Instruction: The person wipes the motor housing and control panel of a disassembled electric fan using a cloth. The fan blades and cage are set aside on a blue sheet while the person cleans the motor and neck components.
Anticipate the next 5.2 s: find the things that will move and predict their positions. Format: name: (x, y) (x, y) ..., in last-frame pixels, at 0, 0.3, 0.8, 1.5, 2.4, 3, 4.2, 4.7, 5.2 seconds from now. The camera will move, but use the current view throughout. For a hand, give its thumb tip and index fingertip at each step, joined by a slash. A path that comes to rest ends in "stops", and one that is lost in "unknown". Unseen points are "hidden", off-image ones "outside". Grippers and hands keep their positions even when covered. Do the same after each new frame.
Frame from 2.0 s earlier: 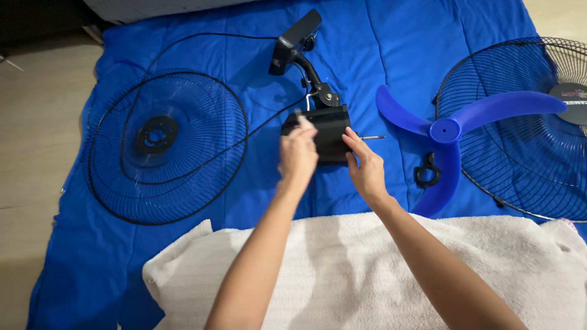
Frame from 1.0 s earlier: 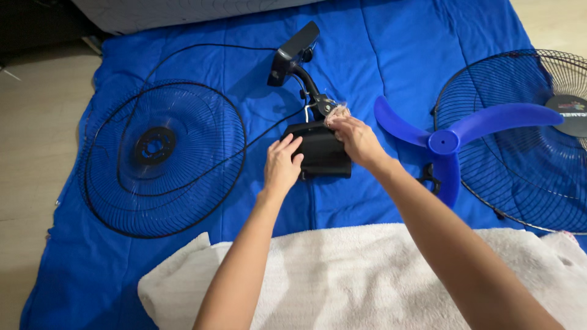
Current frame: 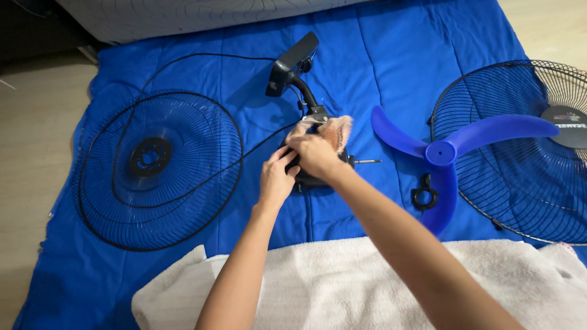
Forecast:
black fan motor with neck and control panel: (310, 142) (313, 149) (309, 145) (308, 146) (314, 143) (320, 123) stops
small peach cloth: (330, 131) (321, 127) (340, 148) (340, 148) (365, 167) (356, 127) (387, 142) (361, 168) (360, 179)
left hand: (298, 168)/(296, 148) (298, 168)/(295, 148) (298, 182)/(273, 147) (308, 187)/(278, 147) (298, 187)/(273, 149) (319, 182)/(292, 157) (318, 158)/(310, 129) stops
right hand: (298, 155)/(287, 140) (340, 147)/(317, 134) (344, 182)/(331, 164) (346, 180)/(333, 162) (376, 152)/(375, 147) (356, 106)/(353, 101) (395, 112)/(403, 106) (350, 149)/(348, 146) (349, 143)/(347, 138)

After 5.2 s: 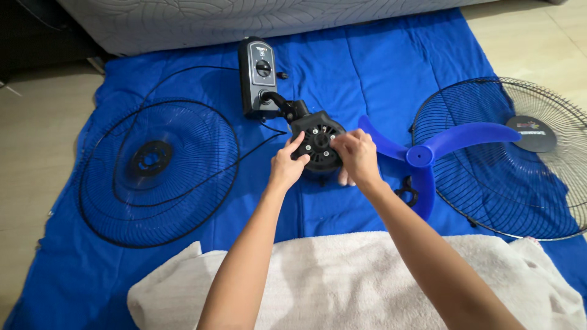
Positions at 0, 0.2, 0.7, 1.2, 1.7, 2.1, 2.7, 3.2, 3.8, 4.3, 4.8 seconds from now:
small peach cloth: (346, 175) (343, 176) (346, 175) (344, 176) (342, 176) (354, 167) (350, 166) (333, 136) (349, 160) stops
left hand: (308, 158)/(303, 132) (309, 157)/(303, 132) (308, 158)/(303, 132) (308, 158)/(302, 133) (307, 157)/(302, 131) (308, 160)/(294, 127) (308, 160)/(294, 128) (308, 161)/(290, 130) stops
right hand: (336, 143)/(335, 139) (343, 155)/(344, 150) (345, 150)/(344, 146) (341, 149)/(336, 147) (345, 155)/(343, 150) (335, 125)/(338, 121) (342, 136)/(344, 131) (315, 112)/(314, 107) (331, 129)/(332, 124) (332, 138)/(327, 132) (334, 132)/(328, 126)

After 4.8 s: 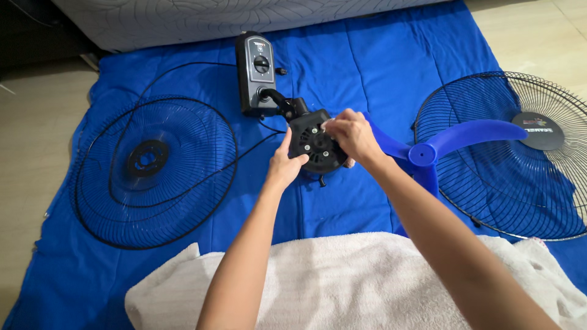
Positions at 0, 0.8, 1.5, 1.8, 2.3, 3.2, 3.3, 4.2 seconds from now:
small peach cloth: (349, 161) (349, 160) (342, 170) (341, 172) (339, 175) (338, 178) (338, 179) (341, 174)
right hand: (332, 132)/(326, 126) (337, 134)/(329, 131) (337, 152)/(333, 149) (340, 155)/(337, 148) (337, 152)/(335, 147) (335, 158)/(335, 155) (334, 154)/(331, 149) (335, 141)/(338, 139)

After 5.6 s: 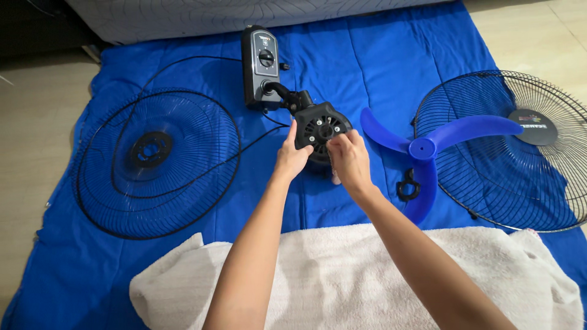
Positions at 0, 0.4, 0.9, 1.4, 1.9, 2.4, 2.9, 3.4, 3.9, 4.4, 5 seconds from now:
small peach cloth: (336, 174) (338, 171) (346, 170) (348, 174) (341, 175) (318, 174) (310, 172) (318, 179) stops
left hand: (310, 149)/(291, 120) (311, 150)/(292, 120) (310, 150)/(292, 120) (310, 150)/(292, 120) (311, 149)/(306, 118) (309, 149)/(310, 147) (294, 147)/(291, 145) (311, 147)/(313, 143) (309, 152)/(314, 148) (310, 152)/(311, 149) (314, 140)/(310, 138)
right hand: (331, 145)/(333, 142) (331, 146)/(336, 145) (339, 134)/(345, 132) (347, 145)/(354, 143) (342, 154)/(346, 153) (318, 148)/(317, 140) (335, 148)/(338, 129) (331, 153)/(337, 132) (330, 155)/(336, 134) stops

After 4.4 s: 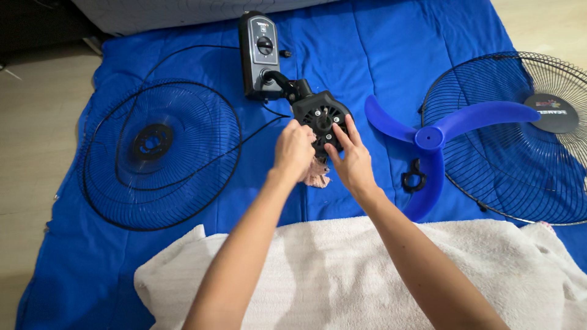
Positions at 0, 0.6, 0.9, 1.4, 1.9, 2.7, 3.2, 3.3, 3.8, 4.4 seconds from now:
left hand: (310, 142)/(310, 139) (313, 130)/(309, 127) (307, 134)/(300, 136) (316, 134)/(313, 134) (301, 135)/(300, 135) (309, 137)/(306, 135) (307, 128)/(303, 127) (310, 137)/(308, 136) (315, 133)/(315, 133) (318, 132)/(316, 131)

